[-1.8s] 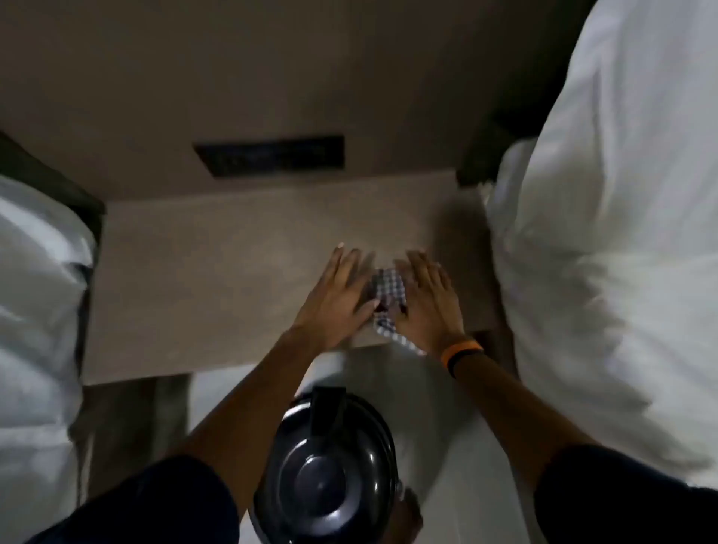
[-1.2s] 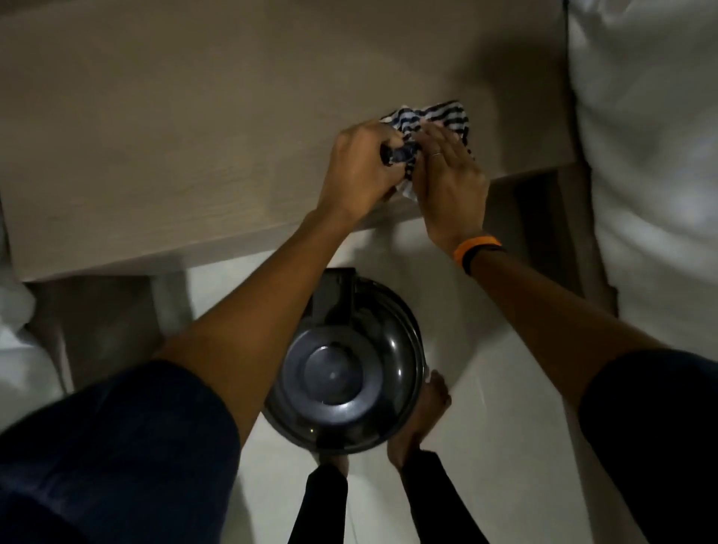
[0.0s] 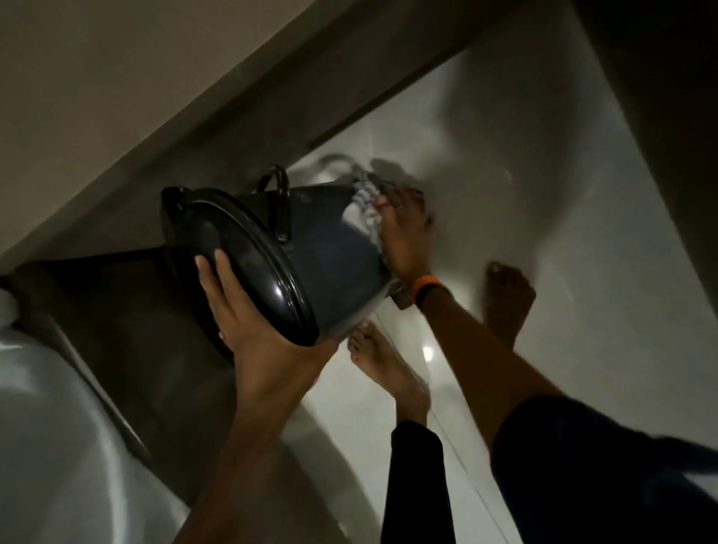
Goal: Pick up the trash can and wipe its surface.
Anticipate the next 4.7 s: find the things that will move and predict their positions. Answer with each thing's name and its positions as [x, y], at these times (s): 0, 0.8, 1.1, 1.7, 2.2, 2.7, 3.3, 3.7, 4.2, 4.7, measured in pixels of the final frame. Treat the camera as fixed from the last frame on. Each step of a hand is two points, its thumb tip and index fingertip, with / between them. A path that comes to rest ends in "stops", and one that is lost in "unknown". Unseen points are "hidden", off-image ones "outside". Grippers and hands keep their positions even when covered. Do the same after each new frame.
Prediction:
black-and-white checkered rag: [368, 210] [313, 222] [336, 220] [338, 233] [382, 265] [370, 290] [370, 250] [476, 281] [459, 243] [363, 257]
dark pedal trash can with black lid: [297, 260] [270, 274] [271, 260] [286, 248] [352, 322] [389, 303] [409, 315] [402, 311] [368, 279] [391, 279]
left hand: [346, 325]/[227, 249] [337, 343]/[237, 256] [353, 300]/[242, 225] [347, 284]/[220, 216] [325, 283]/[253, 244] [342, 222]/[311, 205] [329, 297]/[311, 264] [333, 302]/[320, 260] [344, 281]/[287, 228] [352, 293]/[300, 225]
right hand: [376, 204]/[378, 181] [316, 227]/[310, 196] [328, 249]/[335, 209] [350, 249]/[360, 207] [393, 267]/[385, 241] [367, 327]/[362, 281] [376, 245]/[368, 229] [486, 303]/[484, 272] [469, 261]/[472, 227] [375, 309]/[364, 260]

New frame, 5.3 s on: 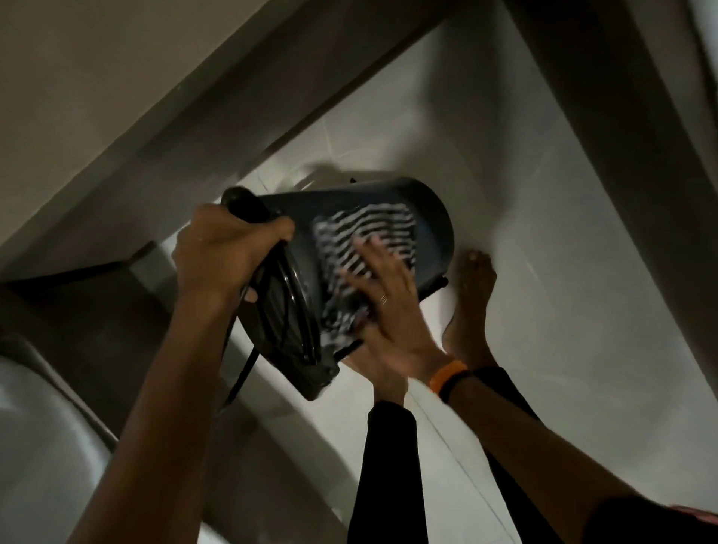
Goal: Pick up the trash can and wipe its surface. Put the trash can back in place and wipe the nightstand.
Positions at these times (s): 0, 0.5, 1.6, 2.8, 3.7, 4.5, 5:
black-and-white checkered rag: [359, 256] [324, 238] [422, 156] [433, 139] [398, 203] [445, 173] [489, 145]
dark pedal trash can with black lid: [337, 271] [338, 245] [338, 207] [342, 185] [319, 223] [351, 222] [350, 273]
left hand: [303, 218]/[280, 227] [298, 251]/[259, 184] [385, 311]/[309, 201] [391, 280]/[294, 172] [349, 179]/[259, 137] [401, 298]/[377, 228] [391, 248]/[328, 194]
right hand: [362, 292]/[355, 243] [311, 296]/[298, 253] [435, 153]/[424, 145] [422, 164]/[430, 138] [403, 201]/[403, 180] [442, 253]/[430, 265] [509, 104]/[479, 82]

